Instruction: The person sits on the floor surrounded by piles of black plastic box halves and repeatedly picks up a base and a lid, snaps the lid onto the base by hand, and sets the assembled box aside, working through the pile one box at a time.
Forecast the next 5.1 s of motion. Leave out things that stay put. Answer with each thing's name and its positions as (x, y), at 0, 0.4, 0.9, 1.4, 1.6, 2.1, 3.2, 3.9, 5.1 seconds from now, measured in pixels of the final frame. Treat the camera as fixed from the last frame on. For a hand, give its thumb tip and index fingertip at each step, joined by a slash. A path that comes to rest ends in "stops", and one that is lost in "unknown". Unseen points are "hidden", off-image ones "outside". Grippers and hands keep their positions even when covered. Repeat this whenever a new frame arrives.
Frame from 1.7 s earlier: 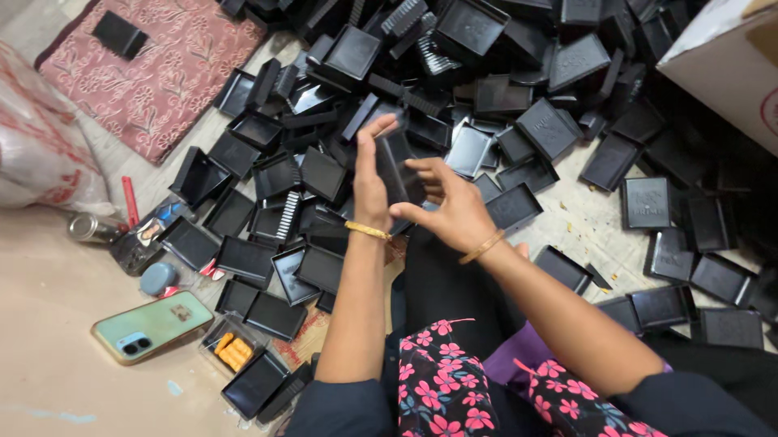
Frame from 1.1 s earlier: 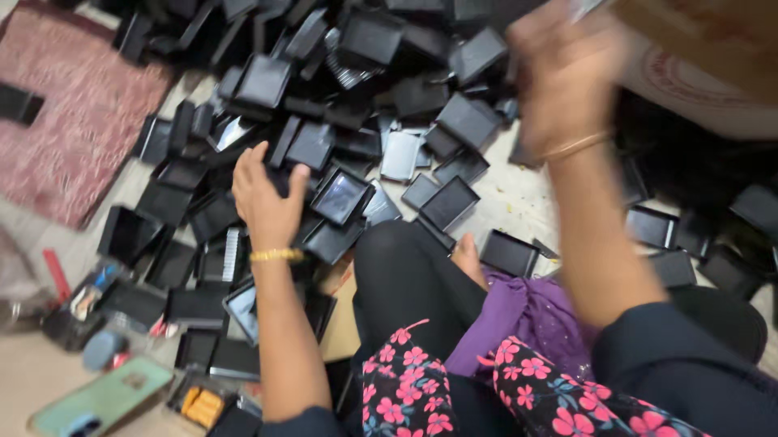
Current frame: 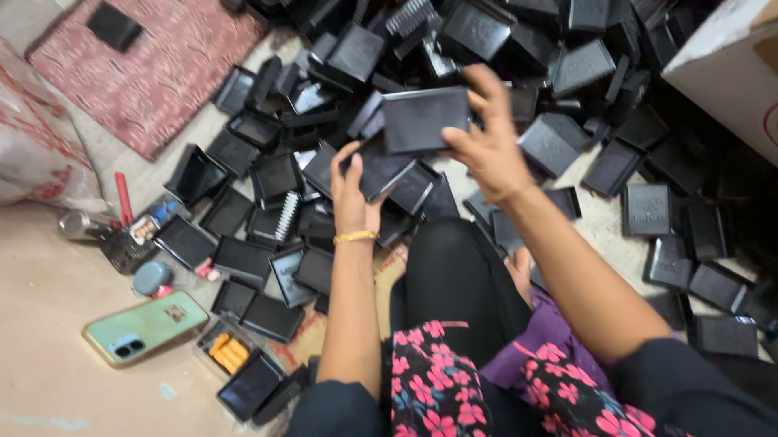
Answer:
black plastic box base: (382, 168) (389, 174) (374, 185) (382, 201) (379, 196) hidden hidden hidden hidden
black plastic box lid: (425, 119) (416, 153) (407, 148) (389, 195) (384, 185) hidden hidden hidden hidden
black plastic box half: hidden hidden hidden hidden hidden hidden (440, 198) (401, 76) hidden
black plastic box half: hidden hidden hidden (522, 225) (522, 225) (522, 225) (553, 209) (553, 204) hidden
left hand: (358, 161)/(355, 146) (399, 202)/(380, 135) (336, 164)/(354, 133) (350, 160)/(373, 142) (353, 149)/(346, 172) (398, 268)/(387, 257) (455, 160)/(448, 156) (308, 44)/(329, 44) (377, 103)/(391, 105)
right hand: (450, 143)/(471, 94) (430, 191)/(431, 151) (410, 196)/(415, 140) (393, 214)/(386, 177) (396, 219)/(409, 191) (639, 122)/(660, 73) (530, 217)/(537, 194) (499, 210)/(498, 193) (465, 183)/(483, 134)

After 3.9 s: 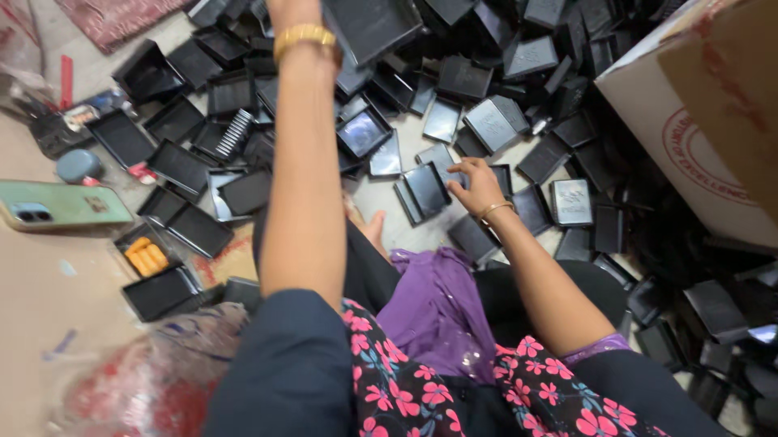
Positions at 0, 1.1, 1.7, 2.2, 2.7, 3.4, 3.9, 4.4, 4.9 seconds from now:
black plastic box: hidden (417, 123) (460, 52) hidden hidden hidden hidden hidden hidden
black plastic box base: hidden hidden (387, 109) (387, 109) (400, 90) (416, 107) (408, 121) hidden hidden
black plastic box lid: hidden hidden hidden hidden (438, 154) (429, 102) (418, 115) hidden hidden
left hand: outside (346, 48)/(360, 56) (367, 56)/(375, 60) (377, 112)/(359, 86) (379, 83)/(383, 61) (412, 68)/(437, 68) (399, 59)/(394, 82) (378, 120)/(367, 87) (391, 70)/(376, 50)
right hand: (443, 182)/(446, 167) (414, 144)/(440, 105) (482, 89)/(494, 83) (457, 125)/(431, 81) (439, 176)/(441, 129) (409, 106)/(434, 113) (406, 135)/(429, 137) (545, 78)/(562, 81) (448, 158)/(458, 113)

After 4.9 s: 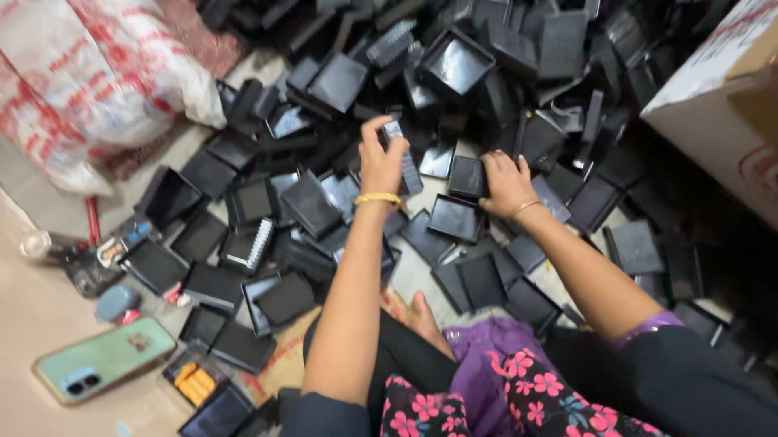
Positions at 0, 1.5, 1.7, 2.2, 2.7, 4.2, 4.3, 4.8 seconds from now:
black plastic box base: (402, 158) (285, 182) (385, 185) (423, 201) (423, 196) hidden hidden hidden
black plastic box lid: hidden hidden (478, 189) (443, 197) (440, 195) hidden hidden hidden
black plastic box base: hidden hidden hidden hidden hidden (410, 134) (417, 139) (380, 171)
left hand: (406, 139)/(386, 119) (241, 193)/(256, 152) (352, 145)/(361, 138) (409, 154)/(438, 157) (405, 153)/(440, 150) (359, 150)/(367, 147) (367, 150)/(374, 147) (344, 145)/(335, 128)
right hand: (478, 204)/(481, 156) (488, 183)/(481, 169) (488, 197)/(482, 181) (438, 193)/(445, 160) (433, 206)/(458, 164) (406, 174)/(422, 130) (416, 166)/(424, 140) (401, 192)/(422, 135)

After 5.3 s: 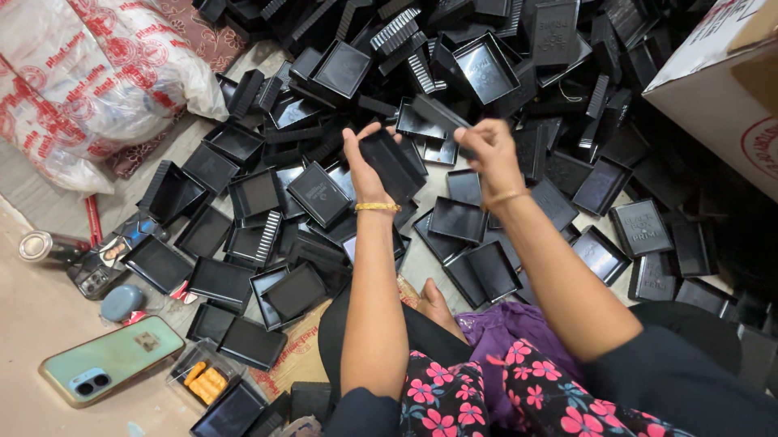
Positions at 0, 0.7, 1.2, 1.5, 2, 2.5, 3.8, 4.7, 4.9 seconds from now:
black plastic box base: (393, 165) (400, 170) (405, 171) (417, 195) (502, 126) hidden hidden hidden hidden
black plastic box lid: (442, 119) (412, 167) (417, 169) (424, 187) (508, 120) hidden hidden hidden hidden
black plastic box base: hidden hidden hidden hidden hidden (522, 150) (418, 169) (443, 167) hidden
left hand: (343, 132)/(375, 124) (365, 133)/(393, 127) (373, 138)/(399, 131) (394, 138)/(408, 162) (374, 134)/(400, 136) (389, 140)/(401, 144) (389, 130)/(414, 130) (384, 130)/(401, 144) (328, 132)/(350, 127)
right hand: (460, 136)/(473, 134) (409, 203)/(427, 172) (412, 205)/(424, 169) (441, 202)/(432, 193) (526, 157)/(556, 143) (512, 157)/(539, 149) (428, 179)/(458, 134) (471, 181)/(489, 166) (777, 83)/(753, 108)

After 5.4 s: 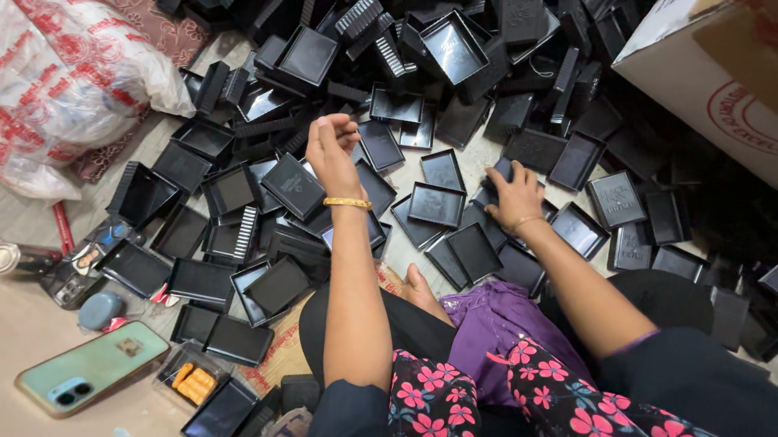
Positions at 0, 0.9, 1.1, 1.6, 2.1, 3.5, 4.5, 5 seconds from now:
black plastic box base: (508, 180) (412, 158) (392, 152) (388, 148) (384, 157) (263, 166) (336, 146) (406, 152)
black plastic box half: hidden hidden hidden (473, 154) (450, 166) hidden hidden hidden
black plastic box lid: hidden hidden hidden hidden hidden hidden (456, 165) (435, 150)
left hand: (322, 119)/(346, 121) (404, 147)/(401, 134) (390, 137)/(389, 132) (381, 120)/(373, 103) (377, 118)/(376, 115) (216, 148)/(216, 141) (335, 110)/(322, 105) (423, 139)/(406, 120)
right hand: (487, 209)/(487, 165) (445, 140)/(442, 148) (454, 172)/(461, 157) (430, 197)/(437, 156) (459, 167)/(462, 135) (374, 227)/(357, 192) (439, 191)/(452, 145) (428, 160)/(453, 117)

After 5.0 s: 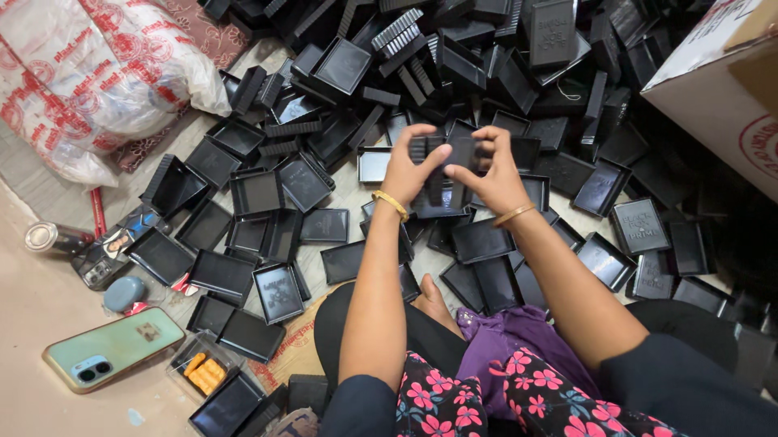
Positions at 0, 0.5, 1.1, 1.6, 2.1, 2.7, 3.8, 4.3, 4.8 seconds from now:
black plastic box base: (429, 164) (424, 168) (418, 181) hidden hidden hidden hidden hidden hidden
black plastic box lid: (457, 164) (441, 164) (423, 172) hidden hidden hidden hidden hidden hidden
black plastic box lid: hidden hidden hidden (446, 178) (446, 178) (355, 145) (416, 159) (412, 182) hidden
black plastic box base: hidden hidden hidden hidden hidden hidden (427, 156) (415, 171) hidden
left hand: (446, 152)/(431, 133) (403, 126)/(440, 120) (380, 135)/(394, 147) (385, 125)/(400, 125) (430, 144)/(437, 143) (360, 128)/(330, 108) (380, 126)/(413, 124) (361, 130)/(384, 148) (403, 173)/(396, 172)
right hand: (450, 173)/(478, 133) (436, 172)/(461, 122) (428, 209)/(435, 179) outside (531, 133)/(535, 127) (395, 170)/(393, 135) (423, 204)/(438, 161) (428, 210)/(441, 187) (732, 77)/(746, 64)

